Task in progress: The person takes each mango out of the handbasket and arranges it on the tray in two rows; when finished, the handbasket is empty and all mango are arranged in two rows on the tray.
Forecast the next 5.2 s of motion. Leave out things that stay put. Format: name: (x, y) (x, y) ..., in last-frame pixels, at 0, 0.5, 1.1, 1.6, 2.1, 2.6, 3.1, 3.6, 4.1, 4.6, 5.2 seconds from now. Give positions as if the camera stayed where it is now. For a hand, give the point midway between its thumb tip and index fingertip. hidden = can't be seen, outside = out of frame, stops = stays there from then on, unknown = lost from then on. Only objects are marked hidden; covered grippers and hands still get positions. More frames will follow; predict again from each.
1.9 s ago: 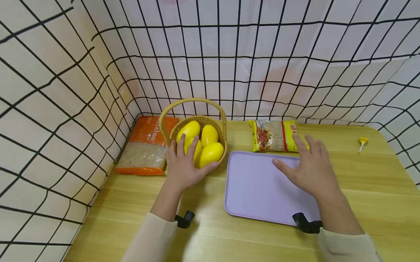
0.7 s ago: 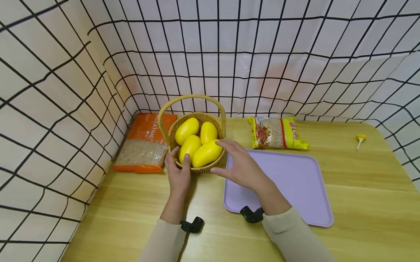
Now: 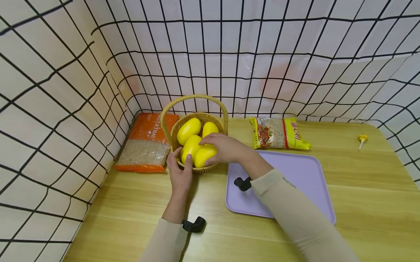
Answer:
yellow mango: (206, 154) (206, 155) (207, 151) (230, 141) (248, 152) (244, 152) (239, 153) (238, 153) (238, 153) (239, 153) (238, 148)
right hand: (205, 153) (206, 154) (208, 149) (230, 140) (251, 140) (250, 139) (245, 142) stops

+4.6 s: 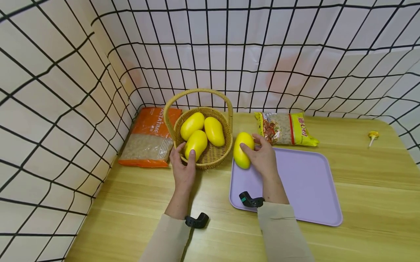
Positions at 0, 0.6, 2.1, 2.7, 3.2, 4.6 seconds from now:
yellow mango: (196, 145) (196, 145) (193, 148) (193, 148) (193, 148) (244, 148)
right hand: (250, 139) (251, 138) (195, 148) (196, 147) (197, 146) (245, 145)

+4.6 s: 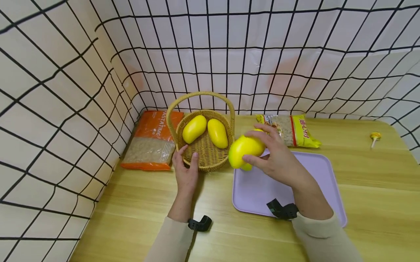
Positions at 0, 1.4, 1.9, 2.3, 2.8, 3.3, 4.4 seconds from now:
yellow mango: (246, 150) (304, 159) stops
right hand: (246, 147) (309, 150) (308, 150) (309, 150) (313, 147) (262, 152) (206, 126)

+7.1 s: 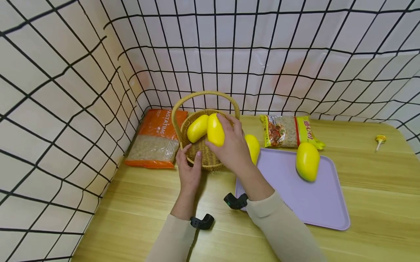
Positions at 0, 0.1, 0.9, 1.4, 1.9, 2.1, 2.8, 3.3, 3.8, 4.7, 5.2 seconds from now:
yellow mango: (216, 130) (220, 134) (251, 182) (249, 189) (247, 190) (247, 190) (245, 190) (246, 190) (245, 193) (244, 197) (244, 197)
right hand: (215, 128) (219, 133) (248, 175) (244, 181) (243, 182) (243, 181) (242, 180) (246, 175) (220, 173) (202, 123) (201, 119)

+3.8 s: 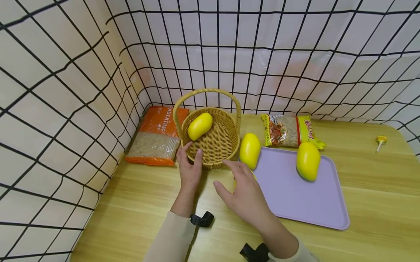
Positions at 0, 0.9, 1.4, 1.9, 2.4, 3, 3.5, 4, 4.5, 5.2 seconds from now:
right hand: (221, 171) (203, 121) (203, 117) (204, 116) (205, 116) (204, 117) (202, 118) (203, 119) (204, 116) (205, 115)

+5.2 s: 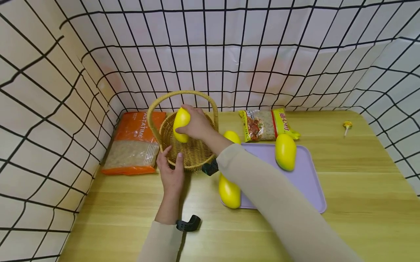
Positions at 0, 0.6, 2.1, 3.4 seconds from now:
yellow mango: (182, 124) (181, 135) (277, 186) (287, 190)
right hand: (182, 117) (179, 129) (276, 177) (290, 180)

